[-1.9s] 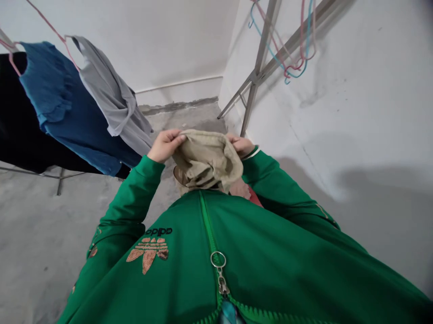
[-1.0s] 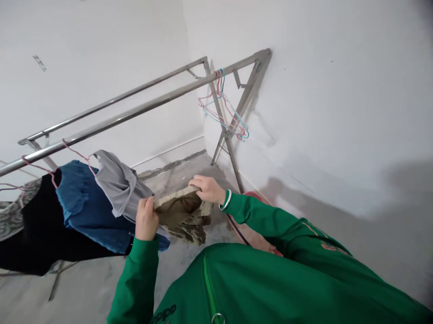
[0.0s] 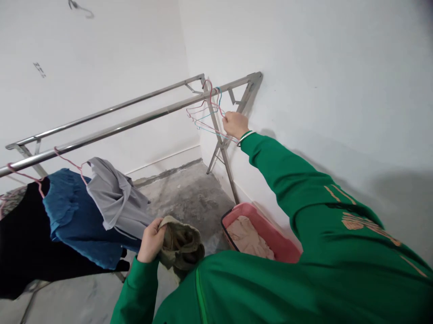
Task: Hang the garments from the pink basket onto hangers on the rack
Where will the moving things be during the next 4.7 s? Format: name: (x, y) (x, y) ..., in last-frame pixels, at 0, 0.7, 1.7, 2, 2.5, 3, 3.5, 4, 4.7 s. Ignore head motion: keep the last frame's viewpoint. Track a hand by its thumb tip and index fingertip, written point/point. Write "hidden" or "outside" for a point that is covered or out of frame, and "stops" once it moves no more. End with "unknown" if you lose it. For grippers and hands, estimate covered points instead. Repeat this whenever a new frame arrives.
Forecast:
khaki collared shirt: (181, 245) (185, 226) (181, 239) (178, 241) (196, 236) (192, 232) (188, 238) (195, 230) (193, 228)
pink wire hanger: (210, 118) (200, 205) (212, 206) (206, 227) (202, 217) (198, 199) (185, 212) (184, 204) (183, 208)
left hand: (168, 223)/(170, 225) (176, 206)/(178, 208) (159, 218)/(164, 217) (162, 218)/(166, 215) (183, 222)/(187, 219) (176, 210)/(176, 215) (164, 225)/(166, 223) (164, 221)/(165, 216) (161, 222)/(163, 219)
right hand: (225, 120)/(225, 121) (204, 208)/(203, 198) (221, 200)/(215, 200) (214, 222)/(208, 223) (195, 218)/(194, 222) (206, 223)/(210, 223) (217, 212)/(214, 209) (224, 203)/(220, 187) (223, 204)/(218, 197)

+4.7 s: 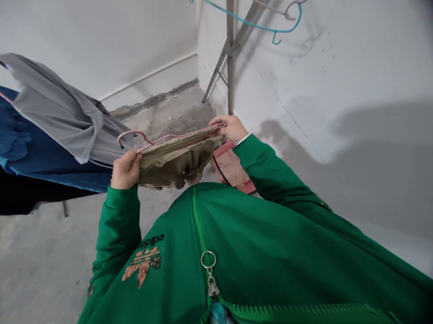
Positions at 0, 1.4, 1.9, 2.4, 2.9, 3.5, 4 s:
khaki collared shirt: (179, 160) (175, 158) (183, 146) (181, 142) (173, 149) (165, 139) (166, 142)
pink wire hanger: (166, 140) (168, 134) (184, 109) (183, 104) (164, 110) (135, 94) (151, 101)
left hand: (140, 156)/(144, 152) (127, 161)/(127, 148) (134, 157)/(132, 146) (130, 152)/(129, 138) (118, 145)/(118, 151) (105, 147)/(108, 152) (111, 149)/(114, 154)
right hand: (216, 134)/(211, 126) (202, 132)/(198, 134) (218, 112)/(212, 117) (219, 107)/(213, 113) (221, 105)/(214, 106) (214, 96)/(212, 91) (212, 107)/(211, 97)

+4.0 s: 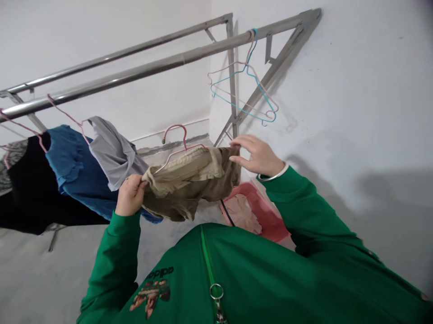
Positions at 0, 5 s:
khaki collared shirt: (189, 180) (143, 149)
pink wire hanger: (184, 151) (111, 108)

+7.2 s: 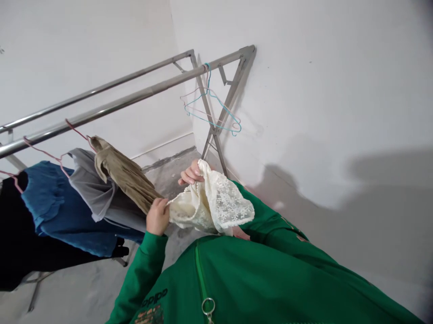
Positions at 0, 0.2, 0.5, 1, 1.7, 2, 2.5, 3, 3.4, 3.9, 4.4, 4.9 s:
pale pink wire hanger: (206, 106) (206, 106) (206, 106) (204, 103) (212, 170) (208, 200) (207, 204) (199, 201) (198, 183) (213, 198) (175, 194) (179, 195)
white lace top: (210, 202) (199, 201) (183, 215) (166, 231) (179, 208) (176, 209) (173, 225) (184, 215) (191, 208) (180, 225) (177, 219) (186, 210)
left hand: (169, 205)/(172, 204) (156, 202)/(156, 203) (162, 200)/(162, 204) (156, 205)/(155, 212) (161, 189)/(160, 191) (160, 191)/(161, 191) (158, 196)/(158, 201) (175, 199)/(175, 203) (169, 193)/(170, 194) (169, 203)/(168, 207) (142, 215)/(143, 217) (151, 208)/(153, 205)

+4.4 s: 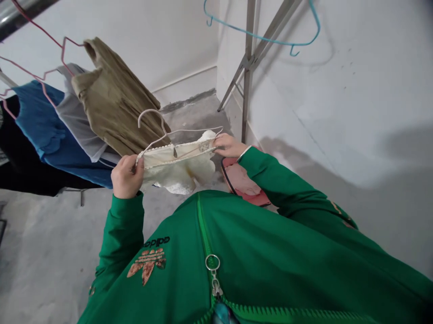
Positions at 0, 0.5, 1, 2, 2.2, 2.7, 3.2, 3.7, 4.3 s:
pale pink wire hanger: (177, 140) (181, 141) (173, 140) (177, 139) (180, 142) (191, 133) (196, 128) (141, 35) (95, 23)
white lace top: (179, 167) (189, 160) (181, 166) (182, 161) (184, 163) (201, 159) (209, 160) (202, 131) (156, 104)
left hand: (141, 158)/(143, 161) (151, 153)/(154, 150) (144, 150)/(148, 145) (147, 148)/(151, 142) (155, 149)/(159, 143) (157, 156)/(157, 151) (156, 136)/(157, 137) (164, 160)/(167, 155) (163, 176)/(167, 173)
right hand: (212, 151)/(213, 150) (225, 130)/(221, 134) (220, 145)/(221, 132) (219, 135)/(214, 131) (212, 139)/(208, 138) (228, 128)/(224, 131) (242, 148)/(245, 153) (194, 75)/(207, 87) (141, 69)/(150, 78)

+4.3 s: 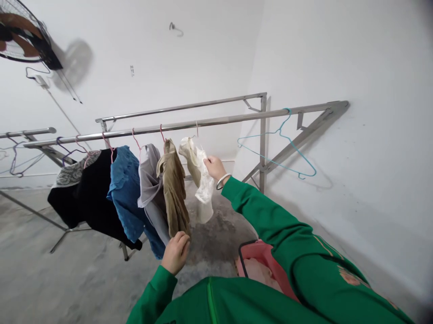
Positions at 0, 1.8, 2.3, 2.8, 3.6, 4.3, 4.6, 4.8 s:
pale pink wire hanger: (198, 141) hidden hidden hidden (209, 148) stops
white lace top: (200, 177) (201, 167) stops
plain white garment: hidden (267, 274) (274, 260) (237, 231) (256, 251) (222, 226) (213, 241) (214, 240)
left hand: (188, 241)/(191, 240) (238, 291)/(238, 293) (257, 248)/(262, 262) unknown
right hand: (204, 159)/(209, 165) (262, 266)/(262, 269) (274, 289)/(268, 298) (245, 286)/(224, 262) (258, 213)/(260, 229) (255, 212)/(251, 204) (224, 241)/(220, 211) (219, 251)/(210, 220)

